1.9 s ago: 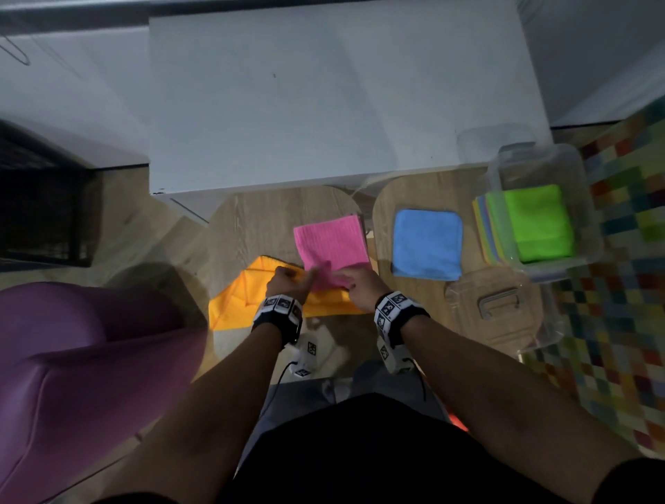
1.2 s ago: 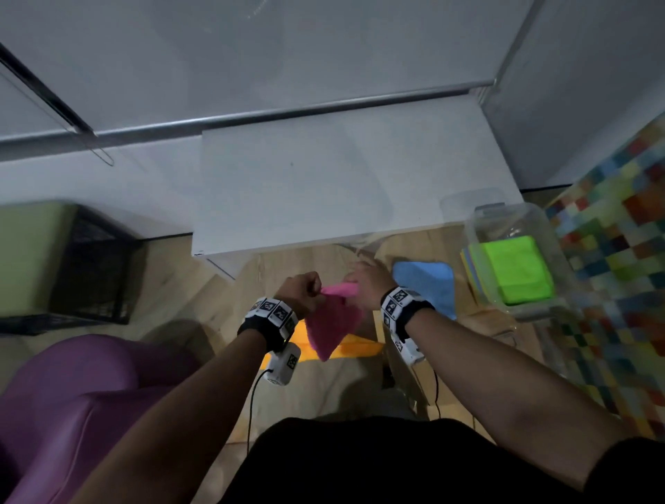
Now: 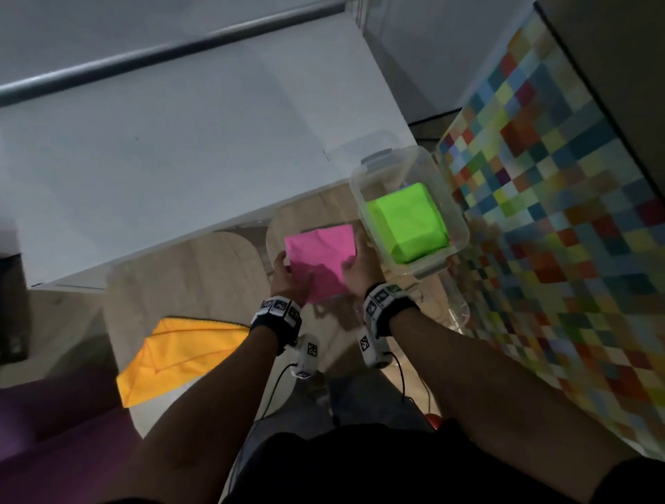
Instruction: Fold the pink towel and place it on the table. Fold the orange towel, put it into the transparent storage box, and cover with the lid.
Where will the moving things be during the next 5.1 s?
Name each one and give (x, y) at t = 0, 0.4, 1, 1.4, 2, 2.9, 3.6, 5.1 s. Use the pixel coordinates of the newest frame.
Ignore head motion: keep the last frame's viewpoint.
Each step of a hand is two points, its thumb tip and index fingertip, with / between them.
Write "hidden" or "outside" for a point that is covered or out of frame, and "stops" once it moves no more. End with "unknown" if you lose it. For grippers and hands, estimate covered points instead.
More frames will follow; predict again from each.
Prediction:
orange towel: (182, 355) (182, 355) (182, 355) (182, 355) (182, 355) (182, 355) (150, 332) (109, 291)
left hand: (310, 274)/(282, 257) (304, 269)/(299, 276) (298, 244)/(293, 246) (313, 256)/(303, 235) (316, 272)/(313, 243) (187, 370)/(182, 352) (168, 324)/(164, 313) (23, 300)/(38, 292)
right hand: (350, 265)/(357, 228) (345, 276)/(346, 279) (346, 295)/(332, 281) (335, 275)/(340, 271) (336, 276)/(334, 271) (264, 352)/(253, 335) (159, 295)/(171, 292) (161, 208)/(181, 210)

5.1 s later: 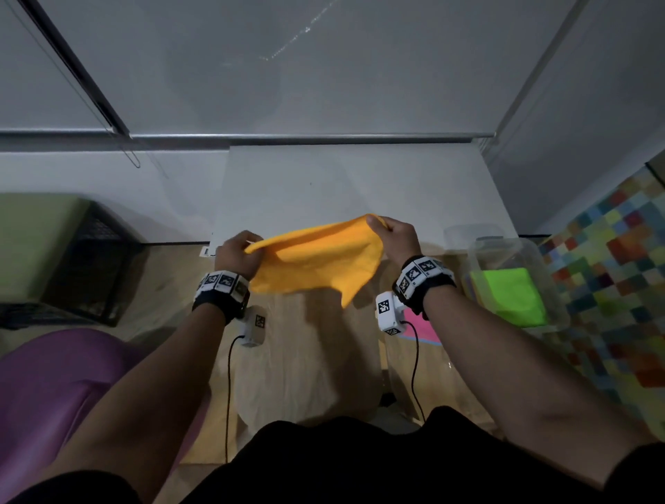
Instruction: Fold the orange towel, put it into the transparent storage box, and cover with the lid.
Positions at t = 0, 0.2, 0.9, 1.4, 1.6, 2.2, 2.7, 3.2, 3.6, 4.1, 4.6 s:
orange towel: (317, 260) (318, 278) (310, 328) (308, 335) (307, 333) (301, 332) (305, 335) (310, 334) (330, 332) (340, 335) (340, 333)
left hand: (260, 249)/(265, 248) (266, 293)/(268, 292) (251, 334)/(248, 336) (252, 335)/(249, 338) (251, 328)/(247, 330) (255, 345)/(242, 345) (268, 347)/(248, 342) (291, 345)/(284, 337) (304, 337)/(314, 328) (326, 324)/(324, 310) (321, 315)/(322, 311)
right hand: (369, 219)/(370, 226) (365, 259)/(372, 271) (347, 341)/(358, 325) (364, 344)/(361, 337) (364, 331)/(363, 321) (356, 342)/(359, 332) (336, 371)/(335, 364) (320, 343)/(320, 344) (329, 329)/(345, 329) (357, 338)/(365, 316) (365, 338)/(365, 337)

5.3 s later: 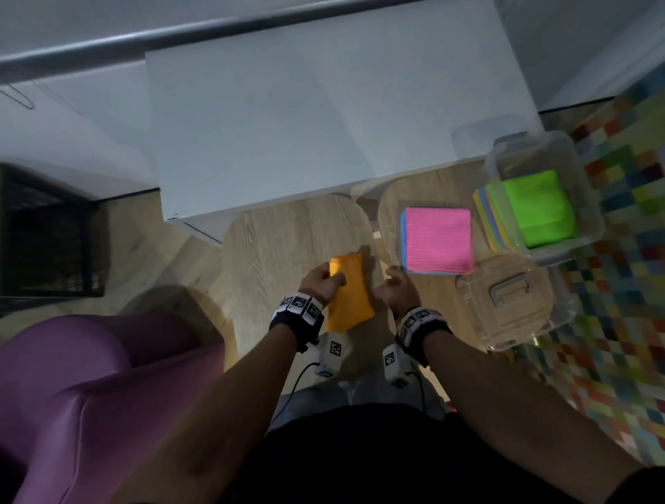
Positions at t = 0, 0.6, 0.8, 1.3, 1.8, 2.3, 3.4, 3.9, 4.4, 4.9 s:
pink towel: (437, 240) (437, 240) (437, 240) (404, 223) (433, 202) (496, 198) (517, 184) hidden hidden hidden
orange towel: (349, 292) (439, 258) (446, 241) (437, 238) (469, 231) (535, 222) (550, 199) (550, 204) (528, 210) (539, 211)
blue towel: (403, 240) (403, 240) hidden hidden hidden (516, 268) hidden hidden hidden hidden
left hand: (342, 275)/(339, 267) (416, 249)/(410, 243) (424, 235)/(417, 228) (436, 241)/(410, 239) (472, 240)/(451, 228) (540, 232)/(504, 213) (553, 215)/(521, 203) (545, 215)/(548, 171) (532, 244)/(522, 193) (534, 245)/(524, 196)
right hand: (376, 290)/(383, 275) (446, 252)/(459, 245) (461, 237)/(479, 225) (459, 243)/(473, 216) (495, 219)/(472, 226) (565, 220)/(572, 208) (575, 217)/(577, 209) (575, 232)/(559, 207) (549, 210)/(543, 187) (581, 219)/(571, 220)

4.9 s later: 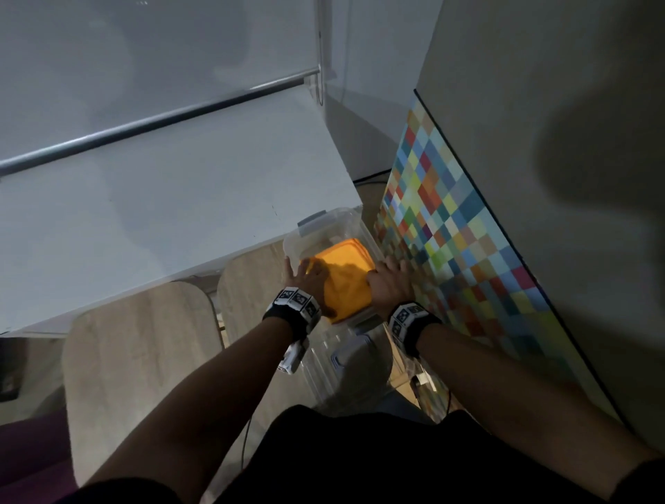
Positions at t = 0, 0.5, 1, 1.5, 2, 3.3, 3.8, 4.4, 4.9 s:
orange towel: (344, 276) (341, 279) (303, 283) stops
transparent storage box: (336, 265) (335, 273) (293, 284) (289, 291) stops
transparent lid with grey handle: (354, 360) (354, 360) (354, 360) (354, 360) (354, 360) (349, 284) (297, 279) stops
left hand: (336, 313)/(329, 265) (293, 273)/(281, 225) (268, 316)/(234, 285) (301, 314)/(296, 273) (319, 326)/(319, 312) (295, 300)/(278, 301) (244, 297)/(229, 292) (248, 295)/(223, 299) (245, 297)/(238, 306)
right hand: (373, 283)/(371, 282) (370, 294)/(374, 312) (337, 287)/(338, 258) (325, 304)/(330, 306) (367, 288)/(374, 293) (392, 280)/(402, 278) (342, 273)/(343, 255) (339, 272)/(349, 257) (336, 273)/(340, 270)

